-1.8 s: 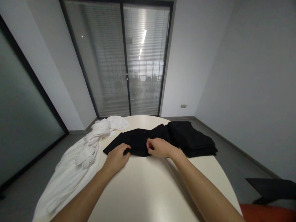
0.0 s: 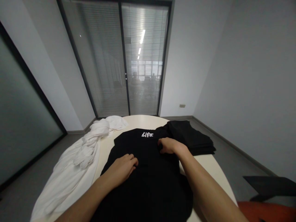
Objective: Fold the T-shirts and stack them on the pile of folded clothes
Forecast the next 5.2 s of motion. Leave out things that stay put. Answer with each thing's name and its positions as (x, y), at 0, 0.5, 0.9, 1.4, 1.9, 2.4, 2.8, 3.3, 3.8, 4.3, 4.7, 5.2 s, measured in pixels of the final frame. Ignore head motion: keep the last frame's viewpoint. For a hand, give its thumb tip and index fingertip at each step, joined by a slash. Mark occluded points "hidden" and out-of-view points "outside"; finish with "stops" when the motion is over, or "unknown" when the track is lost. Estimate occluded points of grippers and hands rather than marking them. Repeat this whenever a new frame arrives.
black T-shirt with white lettering: (146, 173) (148, 175) (144, 175) (149, 177) (144, 173) (146, 180) (147, 179) (149, 179) (148, 179) (143, 177) stops
left hand: (134, 167)/(137, 168) (140, 174)/(143, 174) (117, 149)/(119, 145) (132, 165)/(140, 169) (115, 141)/(120, 140) (129, 150)/(131, 142) (134, 159)/(137, 148) (135, 175)/(145, 172) (131, 164)/(138, 165) (118, 142)/(121, 142) (114, 138)/(115, 138) (117, 140)/(116, 139)
right hand: (163, 153)/(158, 146) (154, 152)/(152, 147) (153, 155)/(148, 141) (154, 147)/(148, 131) (149, 135)/(143, 130) (141, 154)/(131, 145) (144, 156)/(137, 152) (153, 140)/(146, 134) (155, 137)/(153, 132) (154, 141)/(151, 140) (157, 136)/(157, 136) (155, 141)/(153, 133)

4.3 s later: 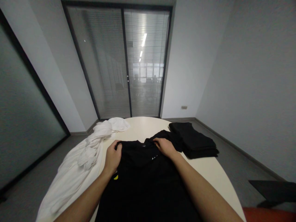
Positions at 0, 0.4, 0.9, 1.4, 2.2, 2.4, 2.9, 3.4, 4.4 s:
black T-shirt with white lettering: (146, 179) (145, 176) (145, 177) (145, 176) (147, 171) (148, 168) (145, 162) (145, 165) (145, 171)
left hand: (121, 143)/(124, 143) (117, 139)/(118, 139) (120, 141)/(119, 141) (118, 140)/(120, 139) (119, 134)/(120, 135) (119, 128)/(119, 129) (125, 119)/(125, 118) (127, 136)/(127, 132) (164, 185)/(164, 169)
right hand: (156, 143)/(153, 142) (159, 138)/(159, 138) (157, 143)/(155, 135) (166, 138)/(163, 133) (170, 127)/(171, 127) (173, 122)/(173, 122) (168, 120)/(167, 117) (165, 136)/(164, 134) (170, 140)/(168, 142)

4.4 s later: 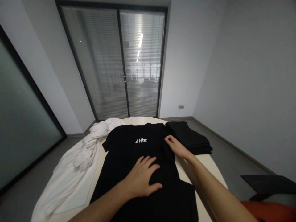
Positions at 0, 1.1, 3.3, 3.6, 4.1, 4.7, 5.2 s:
left hand: (159, 182)/(159, 167) (145, 164)/(149, 162) unknown
right hand: (165, 138)/(164, 140) (178, 181)/(166, 165) (168, 144)/(166, 144) (151, 138)/(154, 135) (150, 141)/(152, 139) (151, 145)/(151, 141) (148, 150)/(145, 144)

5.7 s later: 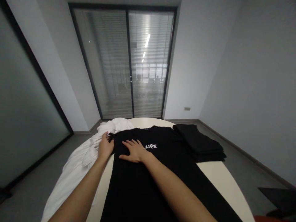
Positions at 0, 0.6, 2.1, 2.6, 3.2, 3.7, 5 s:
left hand: (113, 138)/(108, 131) (114, 134)/(115, 133) (118, 149)/(116, 149) (126, 147)/(124, 143) (123, 137)/(124, 134) (124, 131)/(124, 129) (138, 146)/(134, 139)
right hand: (120, 157)/(123, 142) (116, 161)/(117, 149) (136, 143)/(135, 142) (132, 146)/(133, 140) (132, 146)/(135, 139) (132, 145)/(134, 138) (178, 132)/(179, 132)

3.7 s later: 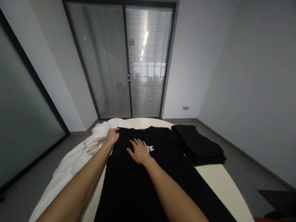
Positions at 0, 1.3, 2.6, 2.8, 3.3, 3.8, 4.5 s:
left hand: (120, 132)/(121, 131) (135, 148)/(131, 142) (135, 148)/(131, 142) (135, 149)/(131, 142) (135, 149)/(131, 142) (135, 149)/(131, 141) (129, 142)/(126, 140)
right hand: (128, 148)/(131, 140) (177, 134)/(177, 133) (164, 140)/(164, 133) (156, 143)/(160, 135) (167, 141)/(169, 138) (171, 140)/(171, 138) (153, 143)/(156, 136)

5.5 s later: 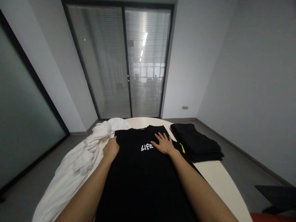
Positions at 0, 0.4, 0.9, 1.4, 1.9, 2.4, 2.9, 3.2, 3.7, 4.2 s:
black T-shirt with white lettering: (148, 171) (148, 171) (148, 172) (149, 172) (149, 174) (148, 175) (148, 173) (150, 173) (153, 172) (154, 172)
left hand: (115, 143)/(116, 137) (118, 140)/(115, 140) (119, 141)/(115, 135) (118, 150)/(113, 147) (118, 151)/(115, 151) (120, 152)/(119, 147) (124, 155)/(123, 149) (124, 155)/(123, 149) (133, 160)/(131, 157) (137, 167)/(137, 162)
right hand: (152, 141)/(156, 134) (152, 140)/(157, 134) (146, 143)/(149, 137) (145, 144)/(149, 137) (146, 144)/(149, 137) (125, 142)/(123, 140) (119, 143)/(120, 135) (127, 139)/(127, 131) (129, 141)/(129, 133) (133, 140)/(133, 133)

